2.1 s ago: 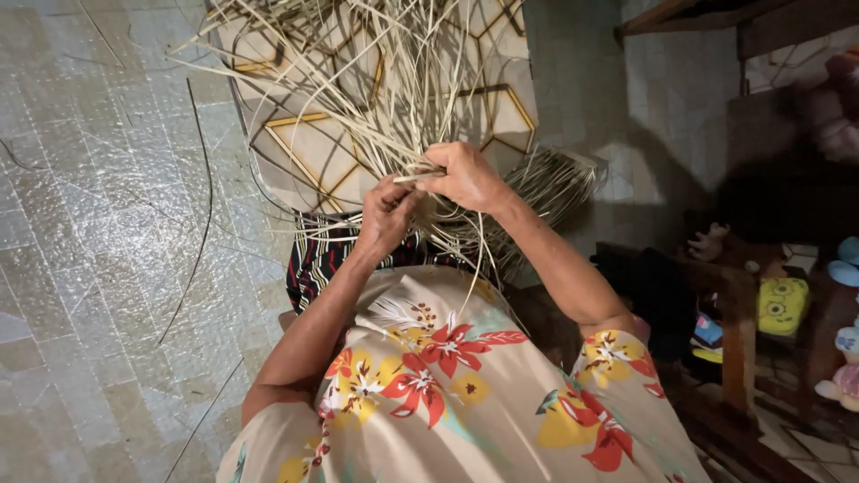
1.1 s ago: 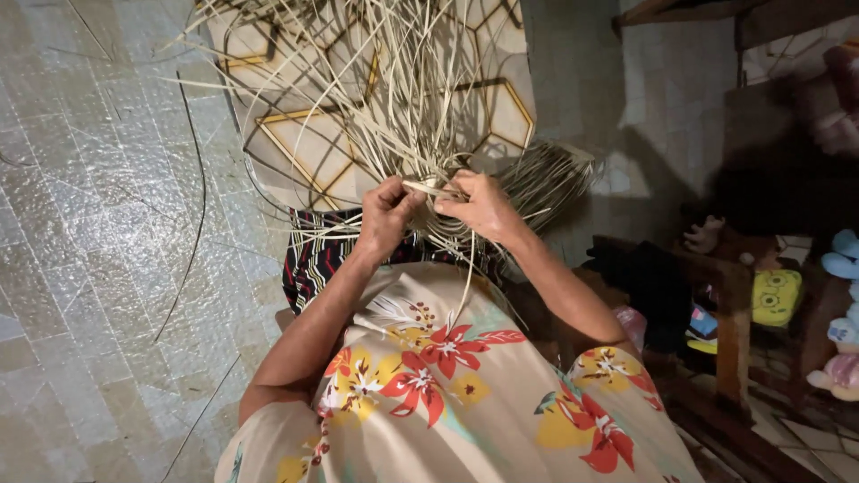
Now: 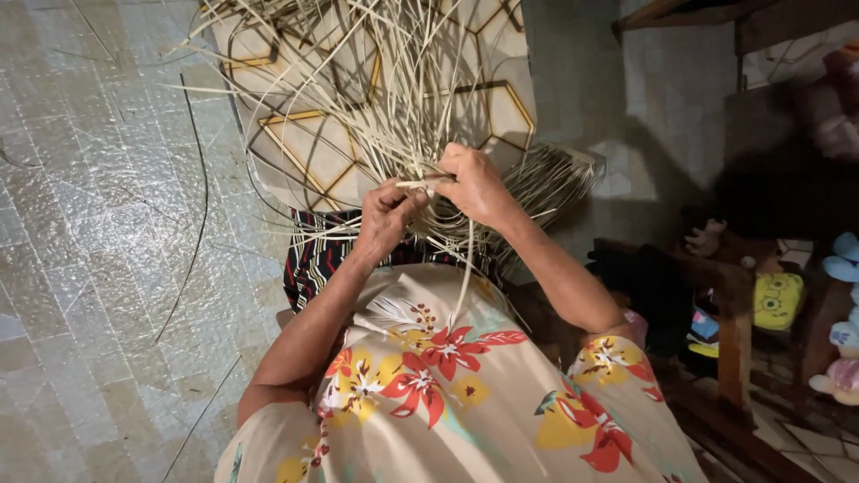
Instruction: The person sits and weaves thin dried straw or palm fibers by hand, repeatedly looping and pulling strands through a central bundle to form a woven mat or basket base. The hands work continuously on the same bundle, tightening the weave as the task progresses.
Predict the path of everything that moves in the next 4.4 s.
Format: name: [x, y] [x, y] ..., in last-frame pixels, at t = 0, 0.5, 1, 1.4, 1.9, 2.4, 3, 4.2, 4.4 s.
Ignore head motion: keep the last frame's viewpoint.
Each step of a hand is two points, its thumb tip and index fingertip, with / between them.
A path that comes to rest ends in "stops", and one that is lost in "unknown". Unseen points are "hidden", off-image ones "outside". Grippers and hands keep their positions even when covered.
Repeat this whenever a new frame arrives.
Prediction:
partly woven bundle of pale straw strands: [419, 162] [420, 161] [432, 161] [432, 162] [430, 174] [427, 177] [428, 169] [433, 175] [424, 178]
left hand: [437, 199]/[429, 213] [435, 196]/[427, 213] [431, 194]/[422, 205] [432, 192]/[414, 187] [312, 85]/[307, 80] [434, 212]/[425, 213] [459, 210]/[446, 206] [422, 208]/[418, 219] [412, 219]/[411, 217]
right hand: [434, 188]/[443, 188] [433, 207]/[456, 198] [507, 179]/[538, 143] [432, 234]/[446, 206] [445, 231]/[449, 253] [439, 240]/[447, 246] [443, 205]/[439, 201] [430, 215]/[433, 227] [427, 219]/[432, 230]

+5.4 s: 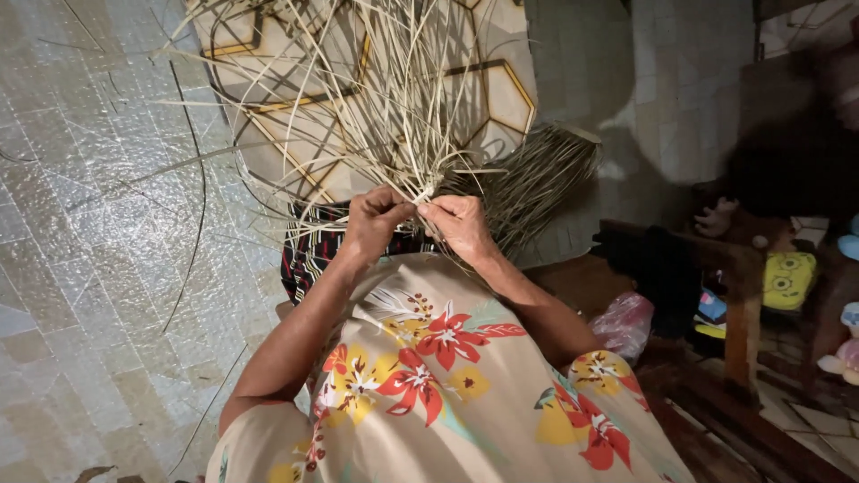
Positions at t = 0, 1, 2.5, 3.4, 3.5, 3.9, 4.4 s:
left hand: [415, 205]/[412, 216] [425, 202]/[424, 204] [433, 197]/[434, 196] [425, 201]/[426, 205] [426, 201]/[427, 199] [431, 196]/[429, 202] [442, 204]/[432, 211]
right hand: [418, 205]/[422, 222] [418, 197]/[416, 192] [444, 224]/[441, 214] [436, 188]/[432, 189] [432, 187]/[432, 186] [431, 222]/[438, 221] [447, 216]/[448, 214]

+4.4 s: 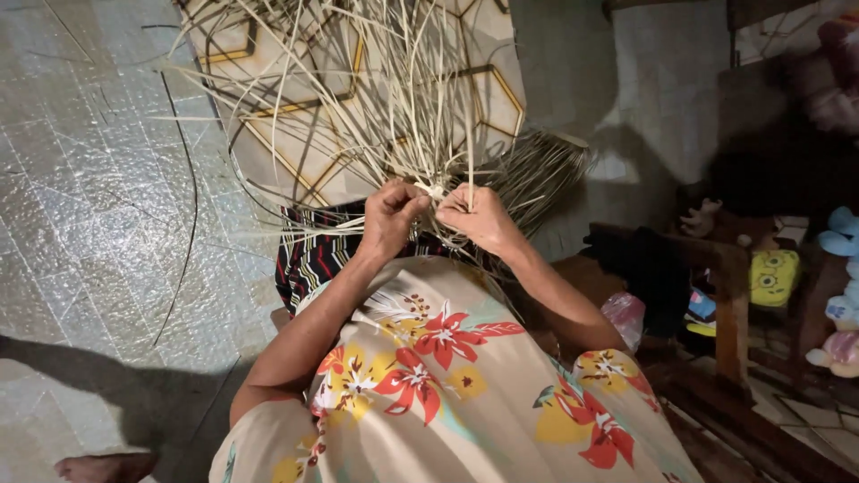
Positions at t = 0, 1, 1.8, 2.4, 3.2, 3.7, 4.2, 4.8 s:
left hand: [436, 203]/[427, 210] [426, 199]/[416, 212] [444, 218]/[432, 228] [426, 187]/[420, 209] [439, 200]/[427, 210] [425, 195]/[413, 213] [429, 201]/[425, 209] [434, 198]/[424, 210]
right hand: [441, 216]/[443, 213] [432, 203]/[429, 186] [424, 168]/[427, 158] [432, 225]/[441, 226] [435, 193]/[424, 191] [431, 187]/[450, 193] [416, 190]/[423, 183] [455, 208]/[456, 188]

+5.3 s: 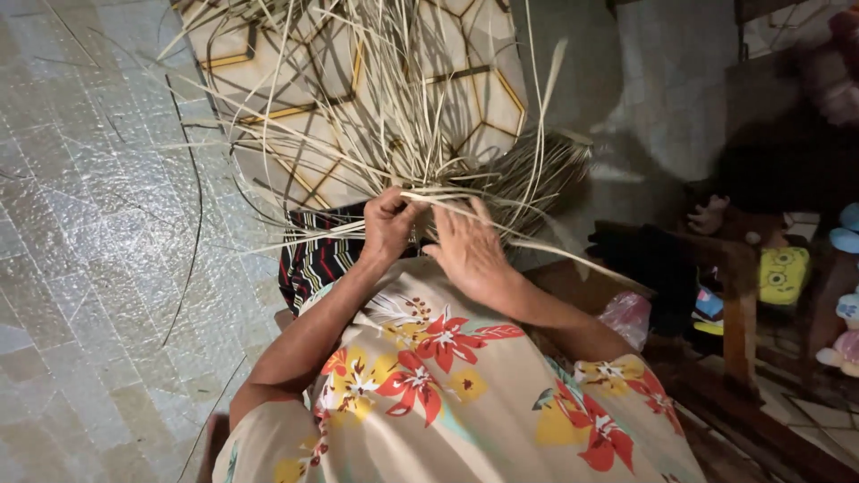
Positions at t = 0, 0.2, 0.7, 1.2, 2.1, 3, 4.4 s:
left hand: [437, 203]/[428, 208] [423, 189]/[421, 198] [359, 159]/[357, 173] [435, 213]/[418, 225] [425, 192]/[407, 211] [426, 240]/[413, 253] [433, 207]/[424, 214]
right hand: [427, 245]/[432, 199] [435, 248]/[440, 252] [432, 237]/[440, 248] [429, 235]/[439, 243] [425, 197]/[429, 202] [428, 213]/[431, 220] [428, 196]/[416, 190]

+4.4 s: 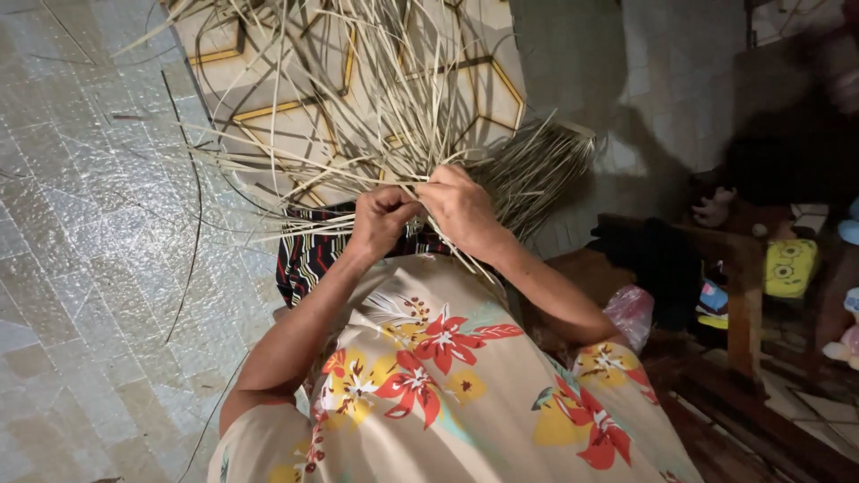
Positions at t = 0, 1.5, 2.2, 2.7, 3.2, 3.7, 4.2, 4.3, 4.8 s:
partly woven bundle of pale straw strands: [420, 164] [424, 162] [435, 169] [433, 170] [426, 166] [431, 165] stops
left hand: [431, 206]/[421, 214] [428, 201]/[426, 200] [439, 203]/[438, 199] [435, 199]/[433, 195] [437, 203]/[432, 221] [435, 195]/[441, 204] [438, 192]/[435, 210] [449, 196]/[442, 212] [448, 206]/[441, 212]
right hand: [425, 195]/[414, 189] [424, 213]/[429, 212] [446, 216]/[446, 208] [448, 219]/[444, 217] [440, 203]/[435, 192] [433, 213]/[436, 205] [457, 216]/[457, 217] [450, 218]/[450, 217] [449, 203]/[436, 190]

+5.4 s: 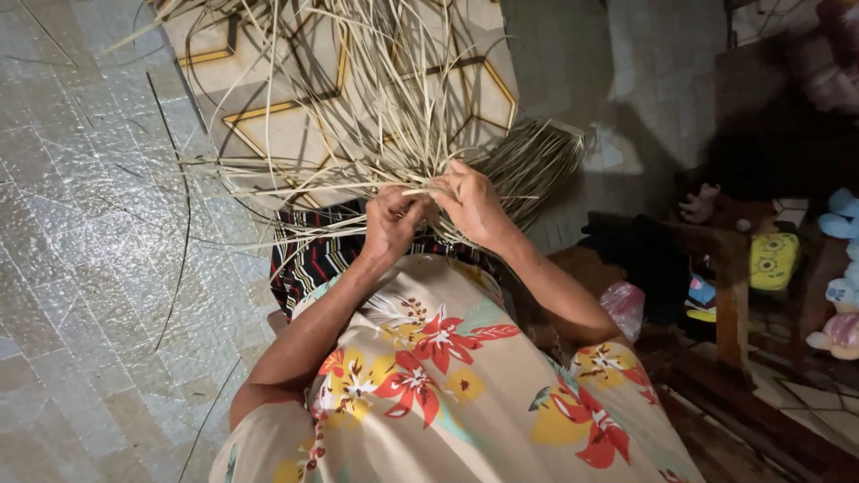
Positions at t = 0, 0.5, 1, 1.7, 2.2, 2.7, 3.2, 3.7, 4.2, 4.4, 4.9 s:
left hand: [431, 203]/[428, 211] [428, 195]/[428, 210] [432, 199]/[425, 215] [435, 201]/[422, 224] [426, 203]/[422, 218] [417, 194]/[417, 217] [427, 202]/[411, 219] [430, 215]/[398, 197] [354, 73]/[280, 42] [393, 198]/[378, 208] [448, 206]/[427, 222]
right hand: [428, 189]/[436, 192] [427, 215]/[440, 189] [445, 219]/[447, 219] [430, 194]/[421, 188] [418, 203]/[431, 196] [429, 217]/[434, 209] [415, 284]/[399, 269] [438, 240]/[444, 245] [453, 238]/[449, 248] [445, 241]/[446, 247] [503, 186]/[499, 174]

